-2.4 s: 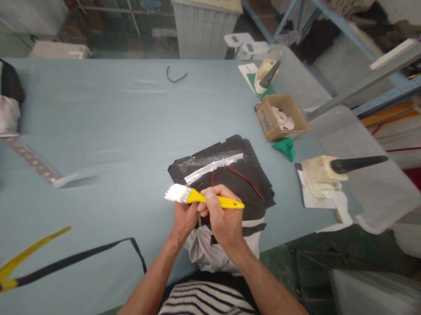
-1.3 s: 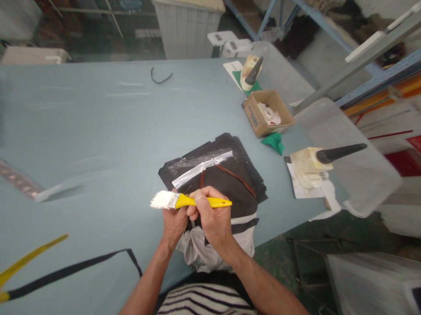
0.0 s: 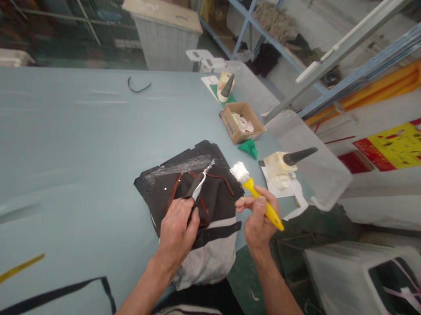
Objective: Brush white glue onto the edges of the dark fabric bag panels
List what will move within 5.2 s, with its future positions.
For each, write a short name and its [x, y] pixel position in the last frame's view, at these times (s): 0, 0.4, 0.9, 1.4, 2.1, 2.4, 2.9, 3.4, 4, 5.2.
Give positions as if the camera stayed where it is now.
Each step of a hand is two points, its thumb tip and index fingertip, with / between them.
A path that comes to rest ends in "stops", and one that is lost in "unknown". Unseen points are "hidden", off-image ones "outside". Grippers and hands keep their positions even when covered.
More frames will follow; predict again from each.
yellow-handled glue brush: [254, 191] [222, 219] [247, 221] [389, 273] outside [364, 238] [261, 215] [232, 204] [250, 183] [220, 174]
dark bag panel with brown trim and pale lining: [205, 207] [192, 204] [226, 215] [317, 237] [345, 266] [288, 257] [212, 233] [182, 218] [183, 216] [179, 220]
left hand: [195, 209]/[199, 205] [157, 214]/[152, 202] [196, 226]/[214, 215] [260, 227]/[243, 208] [282, 224]/[266, 206] [232, 235]/[223, 223] [175, 232]/[168, 225] [148, 211]/[146, 212] [149, 206]/[145, 208] [147, 211]/[140, 217]
right hand: [258, 196]/[251, 190] [203, 231]/[205, 222] [204, 238]/[229, 220] [347, 255]/[344, 239] outside/[418, 257] [342, 237]/[319, 211] [246, 211]/[250, 205] [220, 200]/[228, 198] [245, 189]/[243, 188] [219, 178]/[215, 177]

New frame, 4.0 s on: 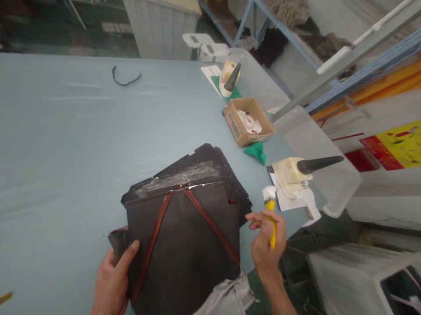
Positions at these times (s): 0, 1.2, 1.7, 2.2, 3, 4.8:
yellow-handled glue brush: [270, 212] [233, 203] [241, 198] [232, 207] [174, 227] [92, 286]
dark bag panel with brown trim and pale lining: [183, 247] [177, 250] [177, 247] [177, 248] [177, 257] [188, 247]
left hand: [139, 240]/[136, 237] [136, 245]/[129, 247] [136, 246]/[128, 246] [136, 247]/[130, 246] [138, 253]/[136, 251] [133, 270]/[138, 262]
right hand: [265, 222]/[259, 216] [231, 210]/[225, 208] [238, 204]/[233, 202] [237, 210]/[230, 210] [172, 232]/[164, 236] [98, 293]/[82, 299]

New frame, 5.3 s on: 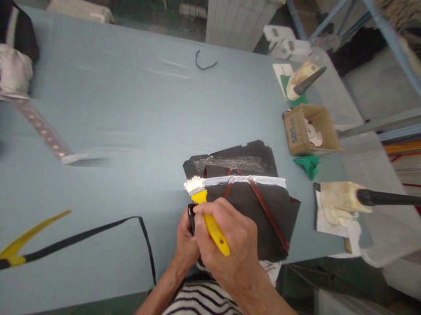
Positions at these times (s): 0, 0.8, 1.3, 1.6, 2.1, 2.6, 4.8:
yellow-handled glue brush: [205, 209] [246, 208] [205, 211] [208, 213] [293, 229] [353, 236] hidden
dark bag panel with brown trim and pale lining: [240, 218] [233, 225] [234, 226] [235, 226] [236, 227] [236, 231] hidden
right hand: [202, 215]/[194, 215] [243, 210]/[236, 210] [203, 216]/[194, 216] [209, 218]/[199, 222] [292, 235]/[285, 233] [339, 235]/[323, 223] unknown

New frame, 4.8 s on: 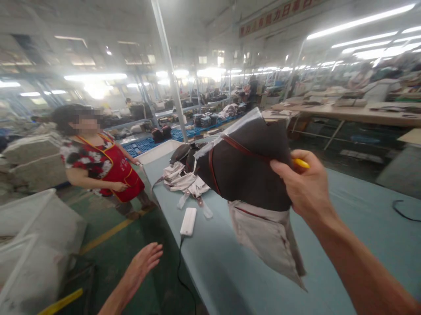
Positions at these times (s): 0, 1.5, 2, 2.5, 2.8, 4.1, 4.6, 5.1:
yellow-handled glue brush: [300, 163] [187, 167] [195, 164] [191, 175] [192, 175] hidden hidden hidden
dark bag panel with brown trim and pale lining: [249, 171] [153, 143] [165, 148] [164, 150] [170, 151] [174, 158] hidden hidden
right hand: [271, 160]/[287, 158] [177, 167]/[180, 170] [186, 163]/[190, 165] [181, 173]/[186, 174] [182, 172]/[188, 174] unknown

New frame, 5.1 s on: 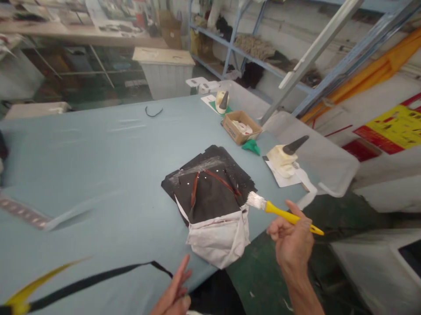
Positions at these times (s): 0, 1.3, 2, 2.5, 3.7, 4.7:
yellow-handled glue brush: [282, 213] [231, 181] stops
left hand: [182, 294]/[185, 261] [191, 194]/[189, 186] [180, 181]/[182, 177] [177, 178]/[182, 178] [198, 181]/[198, 173] [203, 180]/[204, 174]
right hand: [308, 216]/[283, 200] [222, 191]/[220, 187] stops

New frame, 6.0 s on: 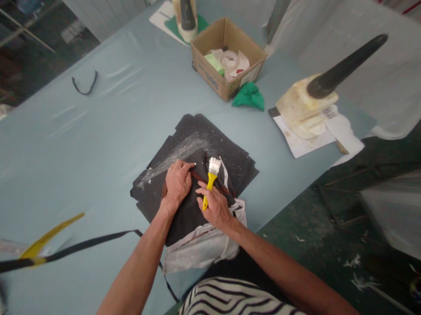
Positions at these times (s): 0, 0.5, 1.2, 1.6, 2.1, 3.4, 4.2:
yellow-handled glue brush: [210, 182] [211, 182] [211, 181] [211, 182] [194, 192] [139, 205] [131, 211]
dark bag panel with brown trim and pale lining: [189, 206] [189, 206] [189, 206] [189, 206] [189, 201] [195, 202] [196, 201]
left hand: [186, 171]/[194, 166] [188, 170]/[194, 162] [191, 159]/[198, 153] [151, 177]/[151, 182] [146, 196]/[146, 199] [153, 205]/[155, 209] [156, 208]/[156, 214]
right hand: [201, 197]/[196, 192] [201, 196]/[195, 191] [201, 197]/[196, 191] [200, 199]/[196, 194] [198, 206]/[188, 195] [139, 210]/[139, 212] [129, 217]/[129, 221]

